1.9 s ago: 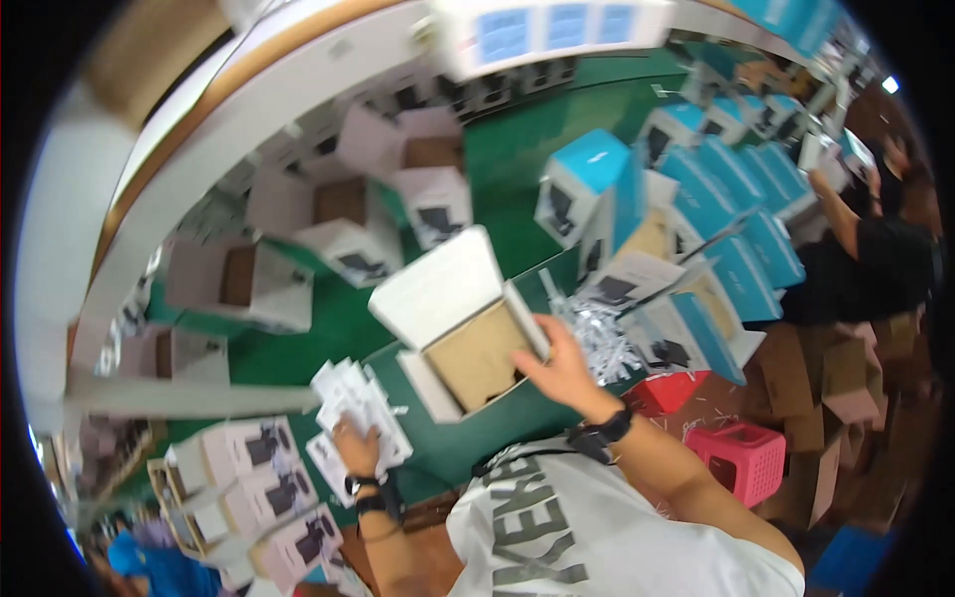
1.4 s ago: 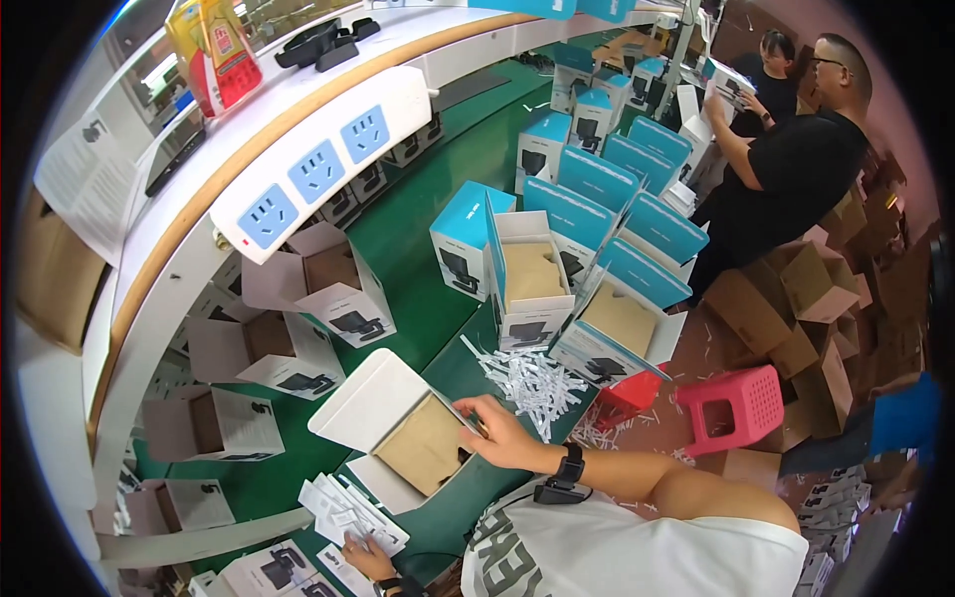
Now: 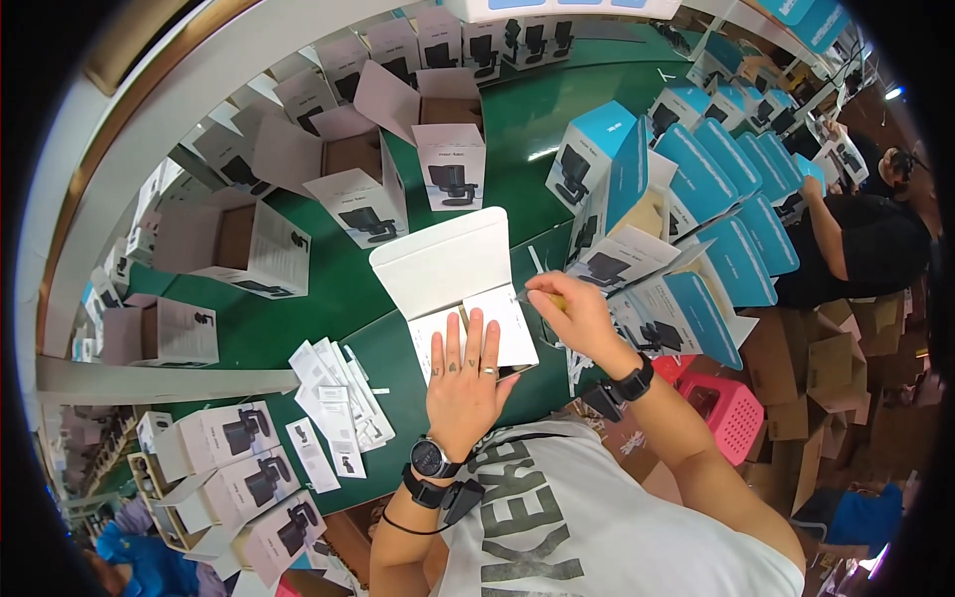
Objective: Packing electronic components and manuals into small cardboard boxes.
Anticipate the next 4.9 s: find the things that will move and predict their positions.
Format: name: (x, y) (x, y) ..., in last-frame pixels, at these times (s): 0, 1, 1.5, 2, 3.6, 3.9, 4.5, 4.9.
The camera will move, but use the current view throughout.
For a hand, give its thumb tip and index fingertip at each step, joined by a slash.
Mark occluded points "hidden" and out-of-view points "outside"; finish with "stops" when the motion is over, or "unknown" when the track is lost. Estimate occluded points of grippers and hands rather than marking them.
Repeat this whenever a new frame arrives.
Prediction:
white product box with blue lid: (469, 325) (463, 328) (462, 329) (460, 331) (455, 321) (453, 324) (442, 339) (437, 380)
yellow utility knife: (549, 298) (530, 317) (536, 312) (543, 311) (434, 334) (419, 351) (555, 286) (543, 384)
left hand: (511, 380)/(493, 323) (505, 385)/(482, 336) (502, 386)/(482, 340) (502, 387)/(482, 340) (492, 394)/(487, 362) (488, 403)/(484, 375) (476, 403)/(470, 361) (437, 429)/(428, 388)
right hand: (532, 300)/(534, 288) (509, 323)/(511, 304) (516, 316)/(518, 303) (526, 310)/(532, 306) (424, 337)/(426, 326) (412, 357)/(409, 345) (526, 290)/(534, 247) (511, 401)/(494, 370)

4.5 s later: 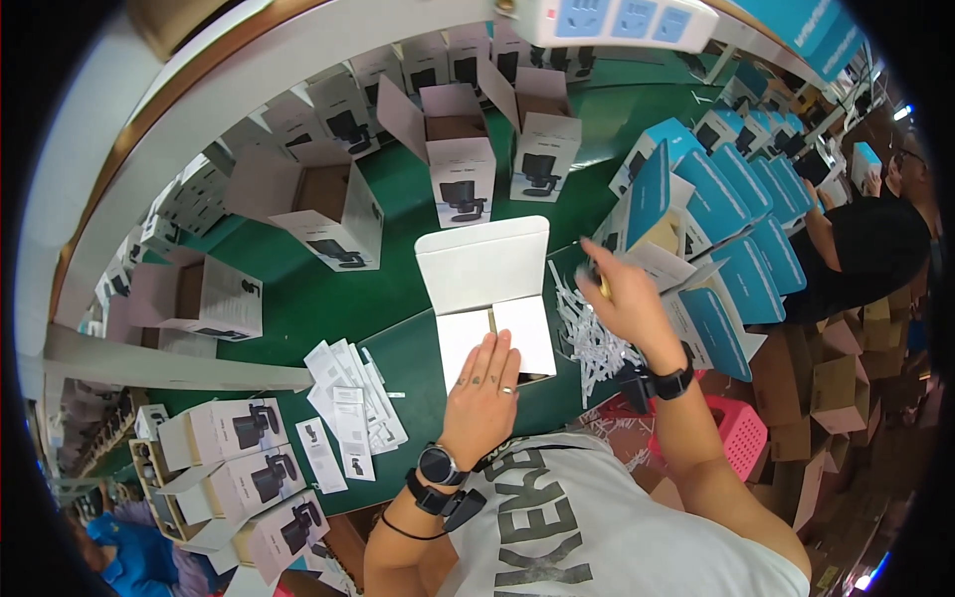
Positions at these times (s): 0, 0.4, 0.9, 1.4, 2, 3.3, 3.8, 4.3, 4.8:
white product box with blue lid: (492, 328) (496, 361) (487, 345) (481, 347) (475, 349) (407, 309) (284, 273) (323, 254) (323, 254)
white product box with blue lid: (461, 161) (461, 161) (461, 161) (461, 161) (461, 161) (461, 161) (459, 227) (440, 359) (440, 359)
yellow utility knife: (600, 284) (593, 369) (573, 373) (555, 390) (550, 400) (505, 165) (520, 220) (505, 430) (572, 346)
folded white paper manual: (352, 430) (352, 430) (352, 430) (352, 430) (352, 430) hidden hidden (340, 404) (343, 461)
left hand: (517, 396)/(516, 353) (483, 418)/(474, 378) (464, 402)/(457, 377) (459, 406)/(463, 392) (453, 411)/(454, 394) (407, 360)/(388, 284) (310, 301)/(271, 278) (371, 426)/(336, 409) (412, 478)/(340, 445)
right hand: (575, 286)/(582, 248) (564, 385)/(546, 357) (544, 383)/(534, 349) (546, 388)/(533, 360) (537, 390)/(529, 371) (511, 167)/(511, 139) (498, 224)/(512, 211) (476, 447)/(467, 438) (546, 351)/(536, 352)

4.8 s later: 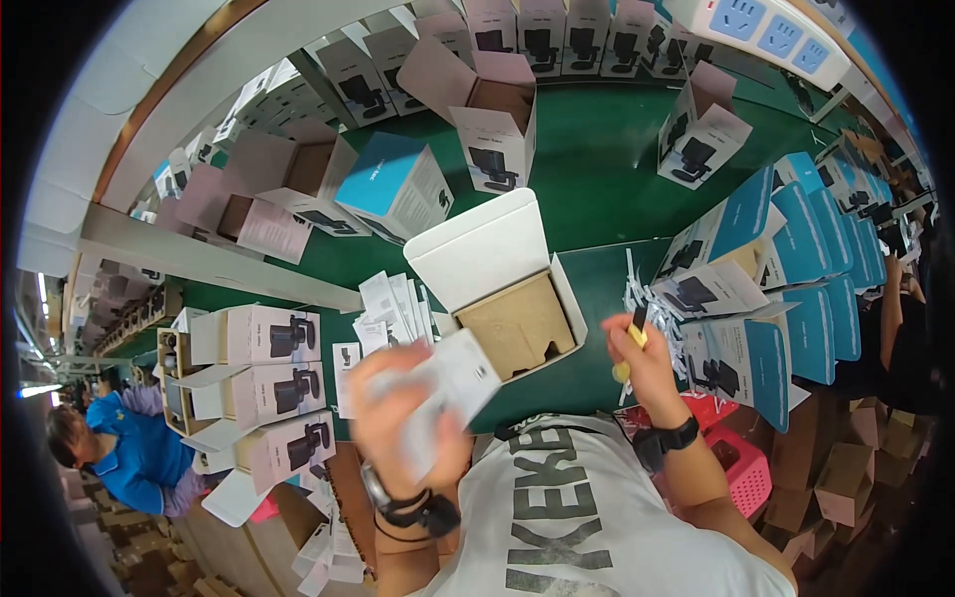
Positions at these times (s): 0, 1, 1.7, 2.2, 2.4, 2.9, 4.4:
white product box with blue lid: (512, 316) (522, 317) (525, 316) (530, 315) (527, 317) (532, 307) (525, 323)
yellow utility knife: (633, 340) (604, 299) (633, 306) (645, 297) (627, 302) (586, 301) (597, 371)
left hand: (455, 428)/(397, 376) (558, 377)/(537, 315) (559, 377)/(541, 315) (550, 381)/(544, 330) (538, 381)/(548, 338) (542, 383)/(551, 352) (500, 374)/(490, 341)
right hand: (607, 337)/(597, 336) (590, 297)/(593, 290) (604, 312)/(613, 297) (611, 311)/(620, 292) (612, 310)/(620, 291) (502, 313)/(505, 305) (573, 367)/(577, 341)

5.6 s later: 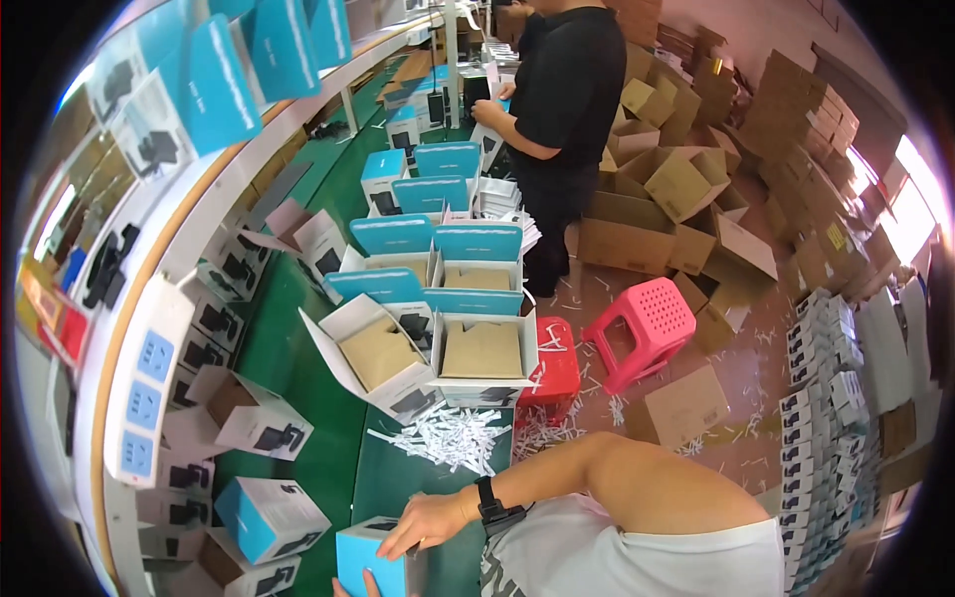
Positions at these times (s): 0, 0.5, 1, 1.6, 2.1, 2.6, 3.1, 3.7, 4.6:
white product box with blue lid: (379, 560) (351, 498) (325, 418) (307, 332) stops
white product box with blue lid: (257, 418) (257, 418) (257, 418) (257, 418) (272, 395) (316, 469) (424, 524) (410, 549) (405, 554)
yellow utility knife: (416, 545) (459, 474) (542, 446) (509, 465) (515, 462) (481, 457) (492, 467) (505, 479) (482, 480)
left hand: (411, 592)/(361, 573) (362, 517)/(320, 493) (381, 321)/(368, 299) (275, 562)/(252, 563) (256, 417)/(224, 401) (317, 525)/(317, 504) outside outside (403, 579)/(357, 575)
right hand: (413, 552)/(393, 559) (446, 488)/(438, 487) (523, 448)/(517, 453) (500, 475)/(500, 480) (503, 473)/(501, 479) (478, 476)/(466, 459) (452, 482)/(430, 470) (481, 490)/(470, 485) (477, 496)/(470, 497)

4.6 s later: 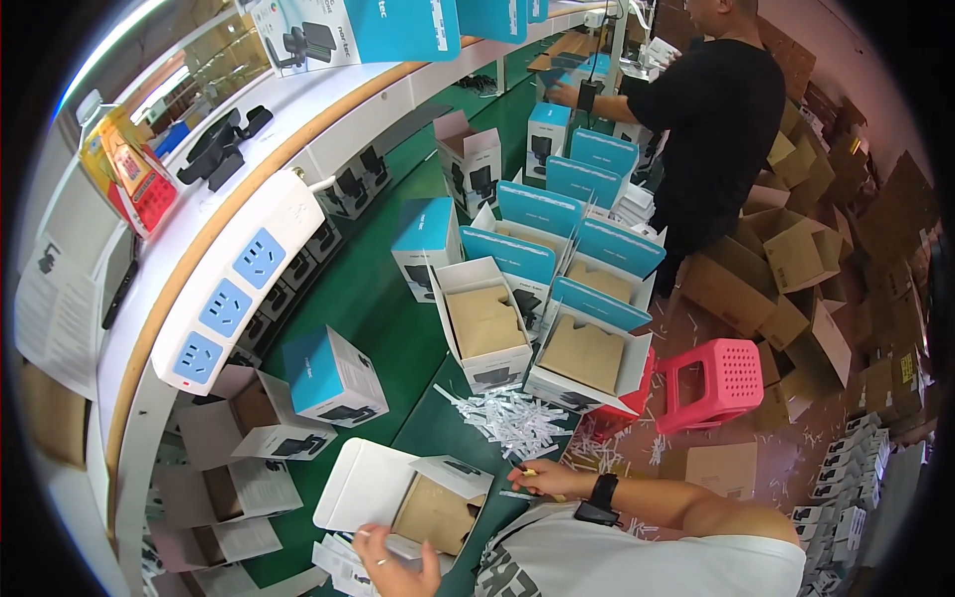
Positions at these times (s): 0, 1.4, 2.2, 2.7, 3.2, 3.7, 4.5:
white product box with blue lid: (425, 515) (394, 502) (394, 490) (418, 477) stops
yellow utility knife: (527, 472) (441, 476) (435, 468) (462, 463) (439, 433) (438, 439) (444, 469)
left hand: (422, 544)/(381, 527) (414, 541)/(367, 535) (454, 527)/(393, 501) (467, 505)/(415, 478) (466, 505)/(415, 480) unknown
right hand: (516, 485)/(508, 483) (434, 507)/(429, 461) (421, 490)/(421, 457) (446, 474)/(439, 450) (431, 440)/(430, 433) (427, 448)/(428, 441) (444, 480)/(440, 472)

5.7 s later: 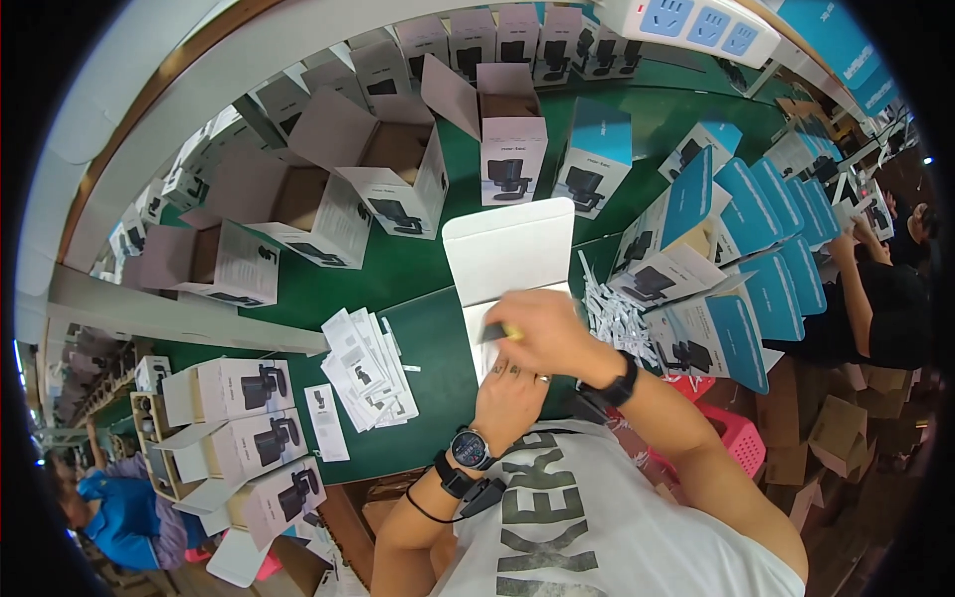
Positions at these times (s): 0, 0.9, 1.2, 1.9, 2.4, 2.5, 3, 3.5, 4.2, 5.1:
white product box with blue lid: (516, 316) (520, 344) (518, 331) (512, 326) (509, 322) (513, 324) (511, 321) (559, 251) (612, 181) (612, 181)
white product box with blue lid: (398, 176) (398, 176) (398, 176) (398, 176) (398, 176) (398, 176) (398, 176) (398, 176) (499, 156) (514, 325)
yellow utility knife: (503, 331) (607, 354) (593, 362) (576, 371) (567, 369) (571, 371) (572, 318) (615, 350) (640, 422) hidden
left hand: (539, 385)/(545, 357) (523, 396)/(503, 366) (499, 381)/(481, 346) (489, 388)/(494, 349) (530, 371)/(530, 310) (524, 369)/(528, 306) (513, 370)/(513, 301) (570, 282)/(563, 219) (501, 146)/(490, 121) (338, 423)/(301, 418)
right hand: (509, 328)/(508, 310) (575, 371)/(571, 333) (565, 370)/(569, 332) (564, 368)/(561, 341) (551, 369)/(546, 347) (553, 365)/(548, 347) (559, 311)/(560, 299) (606, 342)/(605, 332) (629, 414)/(627, 414) (582, 326)/(587, 305)

